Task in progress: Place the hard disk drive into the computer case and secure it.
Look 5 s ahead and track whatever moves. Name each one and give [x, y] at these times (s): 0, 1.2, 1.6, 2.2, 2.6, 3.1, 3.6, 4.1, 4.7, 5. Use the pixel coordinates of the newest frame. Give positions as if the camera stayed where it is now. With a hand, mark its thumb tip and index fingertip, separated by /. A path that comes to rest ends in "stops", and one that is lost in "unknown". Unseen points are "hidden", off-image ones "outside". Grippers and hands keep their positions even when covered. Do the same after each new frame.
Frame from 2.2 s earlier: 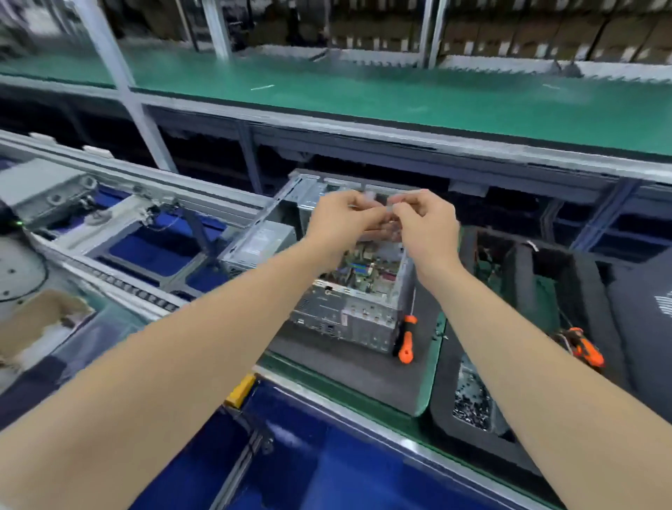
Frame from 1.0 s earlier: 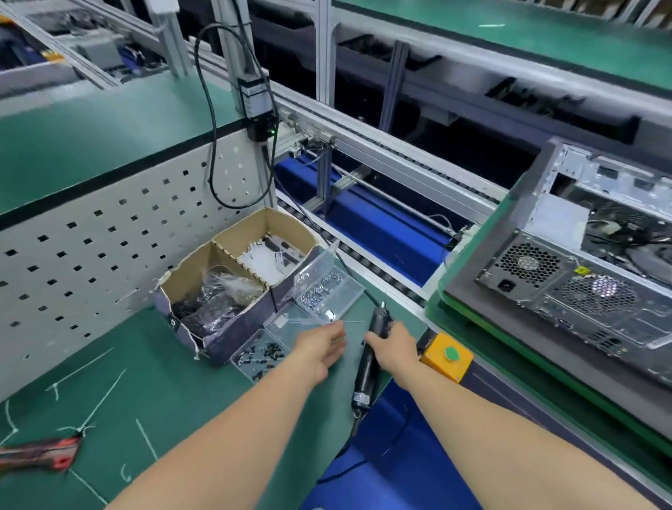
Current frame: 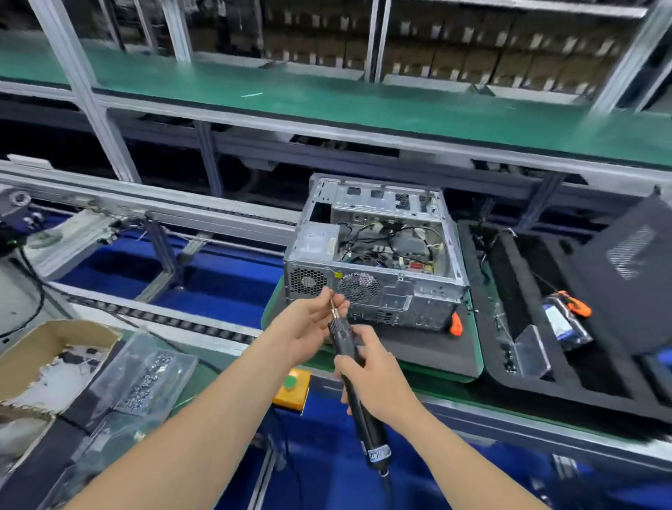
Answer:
black corded electric screwdriver: [359, 392] [425, 372] [421, 382] [401, 398] [402, 394] [396, 385] [388, 369] [387, 364] [382, 364] [387, 358]
small screw: hidden hidden [398, 295] [386, 304] [386, 303] [385, 295] [384, 283] [383, 280] stops
left hand: [332, 292]/[337, 297] [396, 291]/[395, 293] [380, 246]/[380, 250] [369, 266]/[374, 275] [367, 265]/[375, 273] [367, 265]/[385, 272] [367, 261]/[381, 266] [367, 262]/[379, 266] [376, 263]/[386, 256] [375, 263]/[388, 261]
right hand: [337, 360]/[340, 334] [402, 336]/[404, 320] [399, 343]/[400, 333] [382, 353]/[388, 341] [382, 349]/[388, 338] [379, 342]/[384, 331] [374, 327]/[380, 319] [372, 322]/[378, 315] [373, 319]/[374, 315] [375, 318]/[373, 313]

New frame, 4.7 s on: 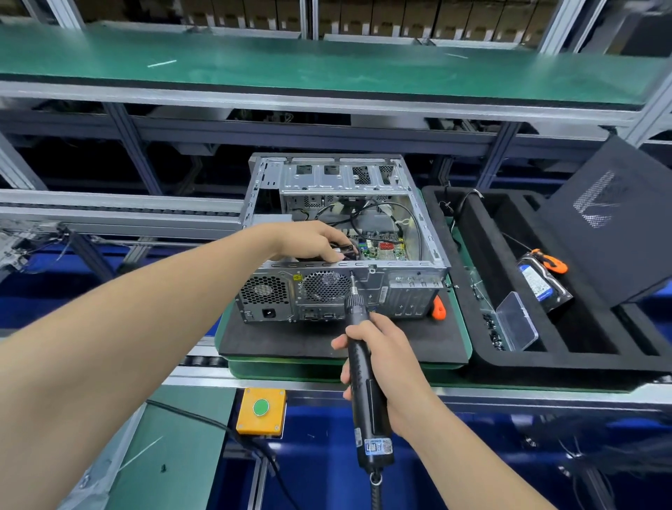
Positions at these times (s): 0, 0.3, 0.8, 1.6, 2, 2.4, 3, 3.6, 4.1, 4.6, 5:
left hand: [341, 255]/[352, 244] [340, 256]/[354, 250] [336, 253]/[352, 247] [329, 258]/[352, 262] [321, 261]/[350, 268] [322, 265]/[349, 271] [325, 264]/[351, 271] [324, 264]/[355, 270] [330, 266]/[352, 272] [333, 267]/[348, 269] [336, 265]/[350, 268]
right hand: [346, 330]/[346, 322] [348, 329]/[345, 322] [343, 323]/[346, 311] [341, 326]/[343, 309] [336, 329]/[342, 314] [336, 326]/[342, 306] [337, 327]/[336, 320] [337, 328]/[342, 307] [337, 327]/[338, 318] [340, 320]/[346, 310] [313, 328]/[335, 318]

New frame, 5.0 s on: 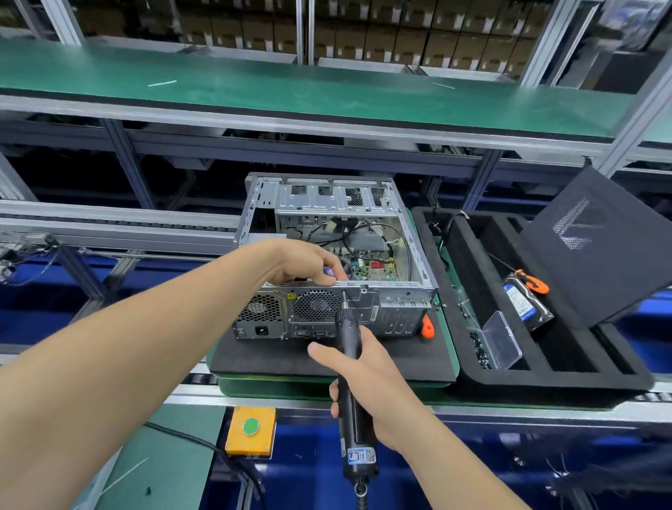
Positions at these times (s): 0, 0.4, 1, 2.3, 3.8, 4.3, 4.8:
black corded electric screwdriver: [354, 394] [355, 394] [354, 392] [536, 350] [536, 342] stops
left hand: [328, 284]/[342, 287] [332, 282]/[343, 274] [328, 284]/[339, 284] [492, 323]/[501, 326] [470, 336]/[478, 338] [476, 334]/[483, 335] [471, 347]/[478, 348]
right hand: [307, 348]/[327, 337] [311, 350]/[330, 335] [315, 340]/[337, 321] [523, 319]/[533, 320] [527, 317]/[523, 320] stops

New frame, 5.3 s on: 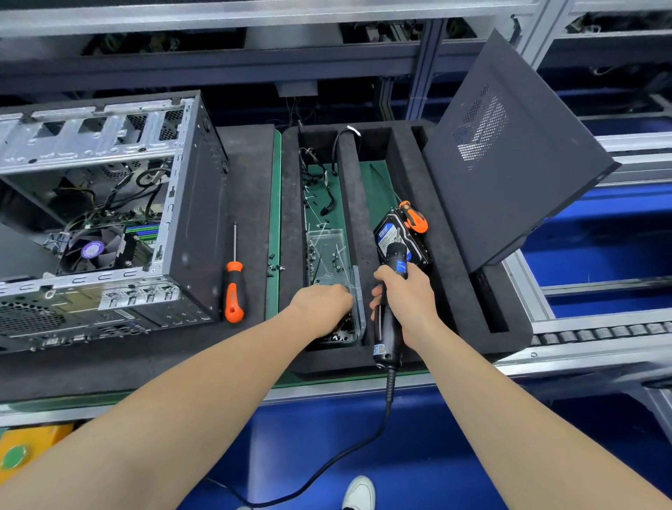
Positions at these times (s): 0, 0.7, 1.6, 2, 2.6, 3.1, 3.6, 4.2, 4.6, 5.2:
black corded electric screwdriver: [392, 305] [391, 304] [313, 296] [170, 315] outside outside outside outside outside outside
small screw: hidden hidden [295, 168] [92, 167] outside outside outside outside outside outside
left hand: [322, 313]/[333, 307] [334, 318]/[334, 309] [292, 157]/[287, 148] [80, 153]/[98, 137] outside outside outside outside outside outside
right hand: [378, 276]/[380, 276] [377, 275]/[380, 277] [282, 255]/[290, 257] [101, 268]/[119, 220] outside outside outside outside outside outside

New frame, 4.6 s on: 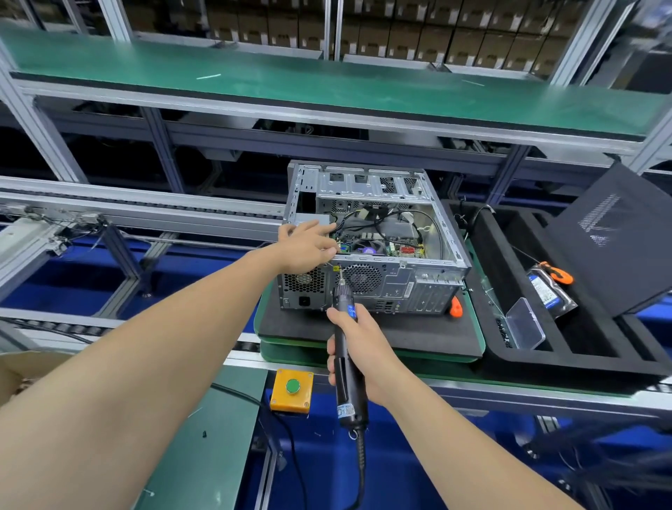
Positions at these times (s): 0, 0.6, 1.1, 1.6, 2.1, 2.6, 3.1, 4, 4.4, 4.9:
black corded electric screwdriver: [349, 356] [345, 355] [340, 350] [344, 347] [382, 377] [528, 359] [576, 332] [569, 326] stops
left hand: [331, 249]/[341, 257] [336, 275]/[340, 253] [332, 272]/[340, 253] [333, 272]/[340, 253] [342, 265]/[341, 254] [497, 285]/[514, 287] [492, 313]/[497, 319] [500, 330]/[509, 330] [490, 323]/[498, 324] [518, 299]/[521, 303]
right hand: [326, 313]/[331, 319] [323, 310]/[328, 315] [313, 355]/[322, 310] [314, 354]/[327, 304] [355, 376]/[361, 336] [510, 336]/[516, 328] [562, 315]/[563, 300] [553, 313]/[555, 298] stops

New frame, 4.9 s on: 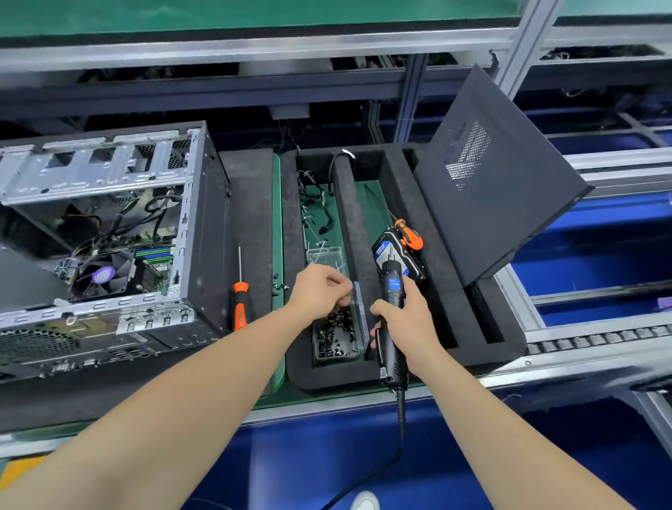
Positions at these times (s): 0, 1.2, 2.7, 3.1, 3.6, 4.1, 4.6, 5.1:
black corded electric screwdriver: [393, 325] [143, 397] outside [72, 504] [73, 499] [70, 502] [68, 503] [74, 500]
small screw: hidden [44, 259] [35, 386] [47, 380] [51, 374] [49, 377] [44, 377] [51, 374]
left hand: [346, 287]/[348, 292] [38, 248]/[45, 244] [39, 309]/[61, 310] [42, 315]/[63, 313] [76, 333]/[68, 303] [83, 327]/[48, 322] [75, 332]/[44, 331] outside/[4, 284]
right hand: [373, 307]/[378, 283] [93, 392]/[64, 318] outside/[45, 436] outside/[56, 432] outside/[58, 426] outside/[51, 429] outside/[52, 421] outside/[55, 425]

